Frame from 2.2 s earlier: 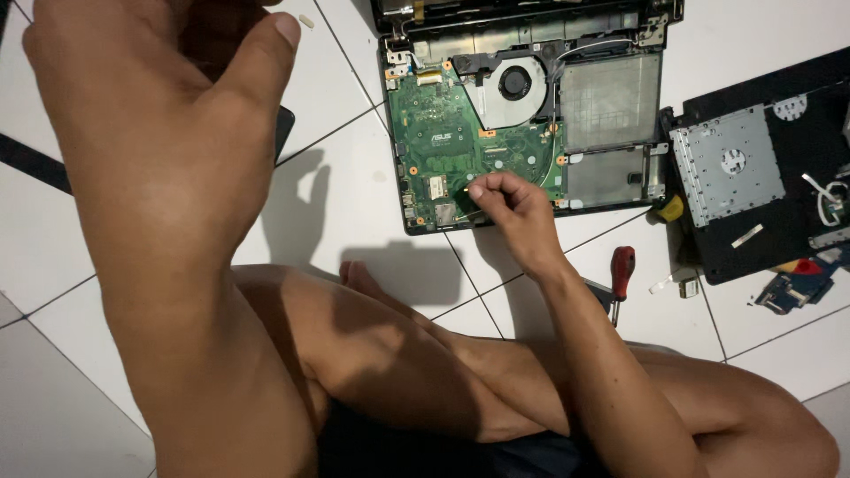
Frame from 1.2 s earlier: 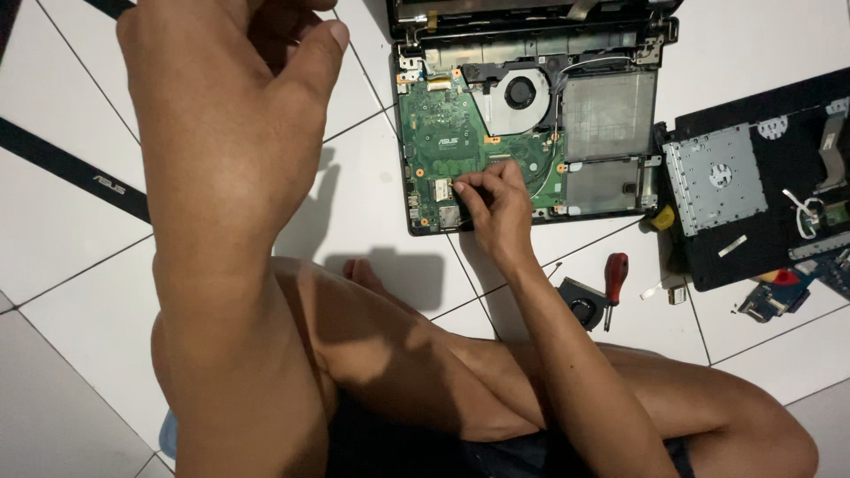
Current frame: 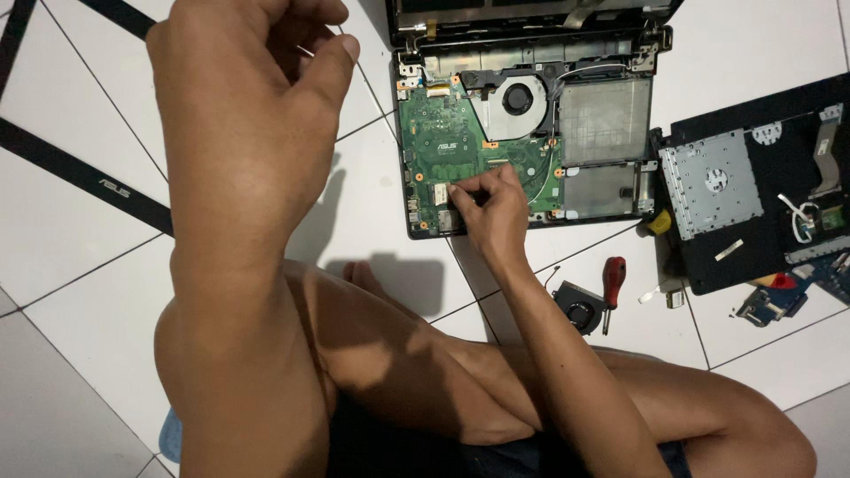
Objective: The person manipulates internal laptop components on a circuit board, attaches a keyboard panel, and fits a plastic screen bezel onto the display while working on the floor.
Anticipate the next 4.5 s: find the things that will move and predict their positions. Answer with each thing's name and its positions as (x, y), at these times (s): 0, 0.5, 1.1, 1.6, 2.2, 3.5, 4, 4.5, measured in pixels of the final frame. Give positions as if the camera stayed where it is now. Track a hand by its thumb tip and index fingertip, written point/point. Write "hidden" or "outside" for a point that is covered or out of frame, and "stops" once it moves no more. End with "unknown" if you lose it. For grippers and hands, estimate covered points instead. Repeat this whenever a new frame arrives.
left hand: (339, 44)/(344, 30) (337, 44)/(343, 26) (369, 56)/(384, 46) (364, 57)/(378, 48) (368, 55)/(381, 47) stops
right hand: (452, 187)/(458, 191) (456, 189)/(457, 187) (503, 177)/(501, 195) (512, 179)/(512, 183) (469, 189)/(465, 190) (455, 186)/(457, 186) (452, 185)/(457, 196) (461, 189)/(460, 186)

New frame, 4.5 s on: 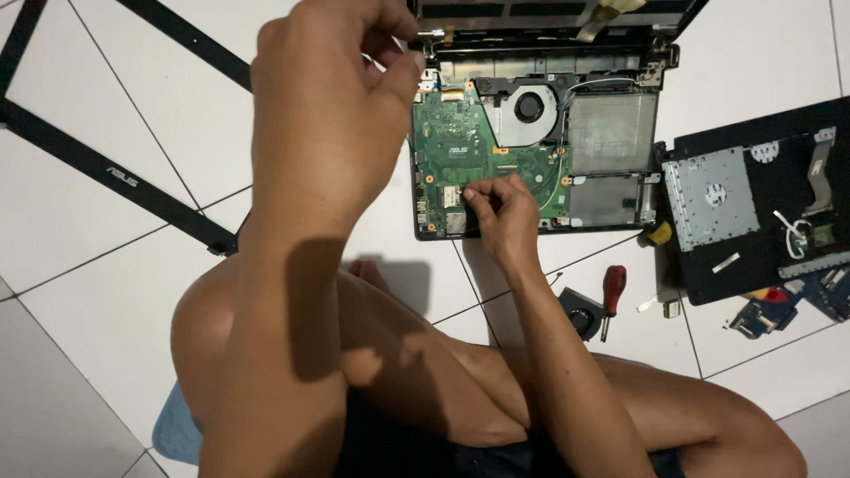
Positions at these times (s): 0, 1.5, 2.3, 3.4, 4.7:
black keyboard panel: (768, 199) (768, 199) outside outside (761, 224)
left hand: (408, 61)/(419, 50) (416, 66)/(426, 55) (473, 100)/(473, 89) (537, 157)/(533, 132) (456, 74)/(459, 44)
right hand: (470, 193)/(469, 190) (467, 201)/(469, 178) (794, 245)/outside outside (692, 239)/(657, 209)

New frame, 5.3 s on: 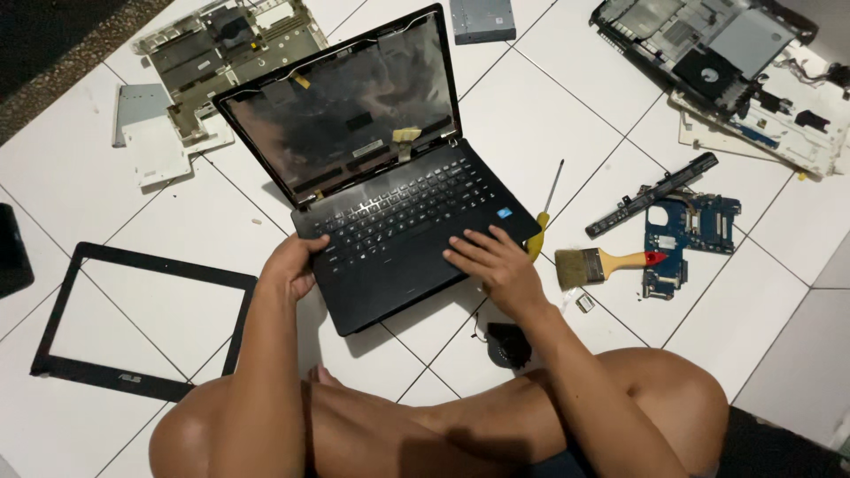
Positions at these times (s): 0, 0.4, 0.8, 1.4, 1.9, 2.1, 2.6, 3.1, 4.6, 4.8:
black open laptop: (377, 173) (377, 173) (377, 173) (380, 174) (381, 170) (383, 172) (384, 184) (383, 187) stops
black keyboard panel: (412, 235) (409, 236) (408, 235) (405, 232) (409, 232) (410, 234) (398, 250) (393, 249) (375, 265) (392, 264)
left hand: (333, 236)/(328, 223) (329, 245)/(301, 243) (332, 253)/(311, 247) (333, 256)/(313, 250) (329, 243)/(311, 244) (310, 234)/(308, 240) (293, 243)/(302, 248) (297, 234)/(297, 247) (332, 224)/(300, 205) (355, 223)/(300, 211)
right hand: (474, 263)/(445, 252) (460, 266)/(436, 263) (467, 267)/(447, 258) (501, 237)/(513, 217) (496, 236)/(512, 219) (494, 233)/(512, 215) (475, 276)/(502, 263) (482, 265)/(500, 252) (433, 255)/(446, 221) (488, 302)/(498, 260)

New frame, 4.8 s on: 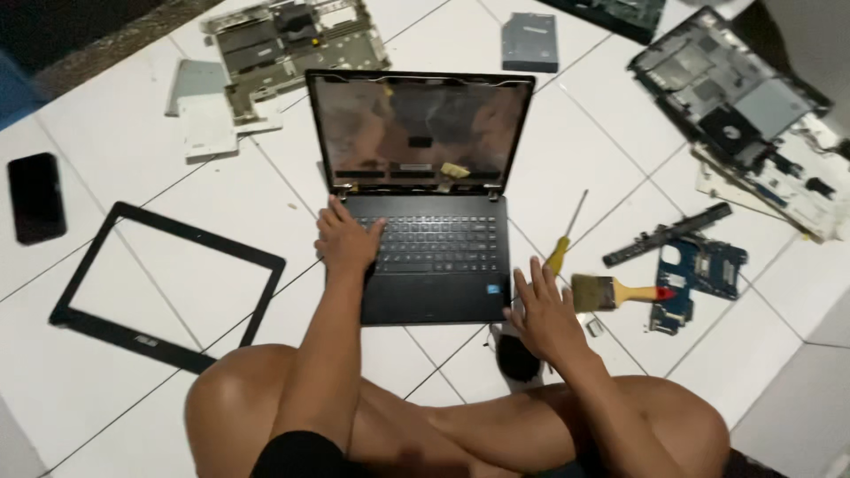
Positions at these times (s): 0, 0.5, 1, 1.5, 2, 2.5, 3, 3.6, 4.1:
left hand: (382, 220)/(331, 201) (441, 272)/(421, 221) (462, 304)/(452, 243) (499, 251)/(480, 209) (516, 256)/(502, 215) (459, 329)/(468, 265) (369, 259)/(356, 253) (315, 270)/(312, 269) (313, 269)/(317, 269)
right hand: (501, 310)/(514, 273) (484, 333)/(496, 299) (480, 344)/(490, 310) (475, 347)/(487, 314) (467, 353)/(478, 321) (469, 352)/(483, 319) (498, 309)/(510, 302) (511, 293)/(514, 289) (495, 300)/(509, 299)

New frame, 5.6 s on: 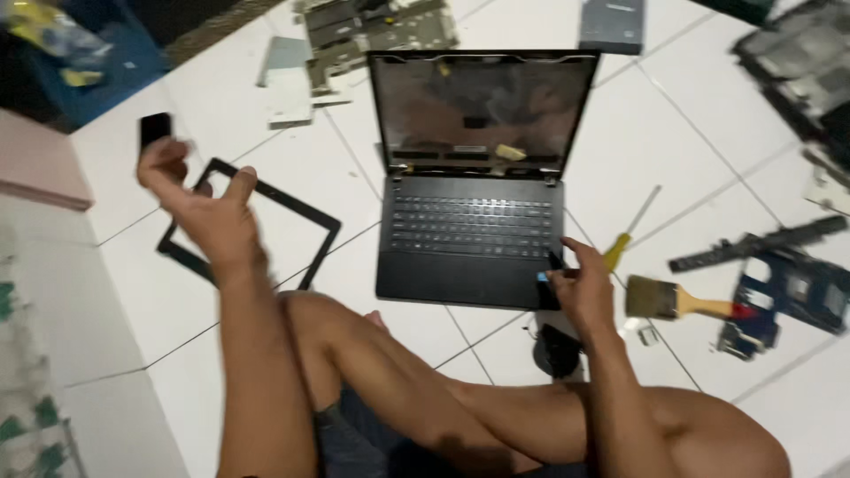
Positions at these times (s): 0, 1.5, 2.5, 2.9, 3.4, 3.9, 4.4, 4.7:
black plastic screen bezel: (199, 266) (331, 105) (458, 137) (463, 145) (464, 168) (488, 182) (478, 167) (477, 174)
left hand: (246, 173)/(184, 166) (367, 164)/(354, 135) (472, 248)/(469, 232) (487, 244)/(484, 231) (510, 263)/(503, 245) (395, 142)/(361, 101) (397, 159)/(378, 138) (407, 167)/(377, 142)
right hand: (551, 276)/(562, 241) (534, 308)/(529, 238) (607, 254)/(594, 244) (614, 247)/(614, 229) (578, 252)/(578, 240) (605, 249)/(597, 246) (589, 152)/(584, 148) (580, 152)/(572, 141)

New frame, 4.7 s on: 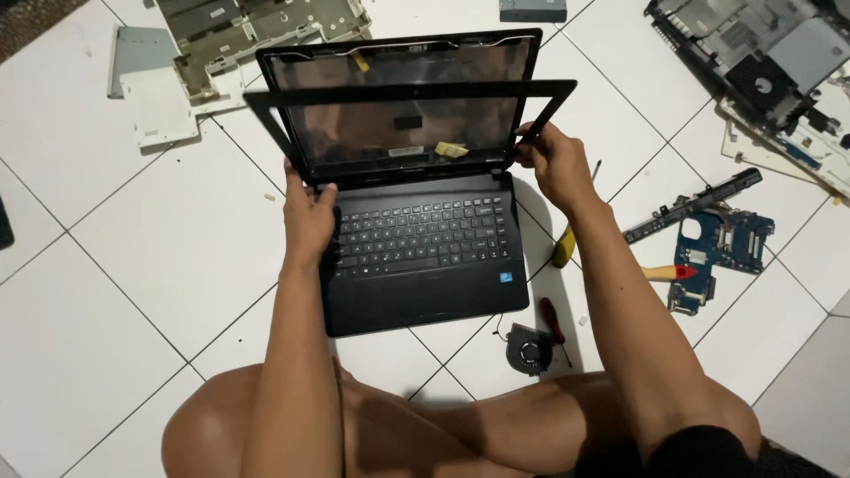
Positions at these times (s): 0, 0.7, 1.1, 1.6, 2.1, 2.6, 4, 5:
left hand: (334, 185)/(290, 159) (313, 188)/(307, 181) (317, 184)/(293, 165) (312, 175)/(299, 160) (310, 179)/(308, 165) (313, 180)/(304, 168) (255, 75)/(258, 64) (316, 197)/(304, 183)
right hand: (524, 144)/(515, 133) (527, 152)/(522, 149) (521, 140)/(521, 140) (517, 133)/(530, 136) (551, 50)/(542, 26) (546, 41)/(537, 49) (475, 56)/(479, 44) (498, 172)/(504, 162)

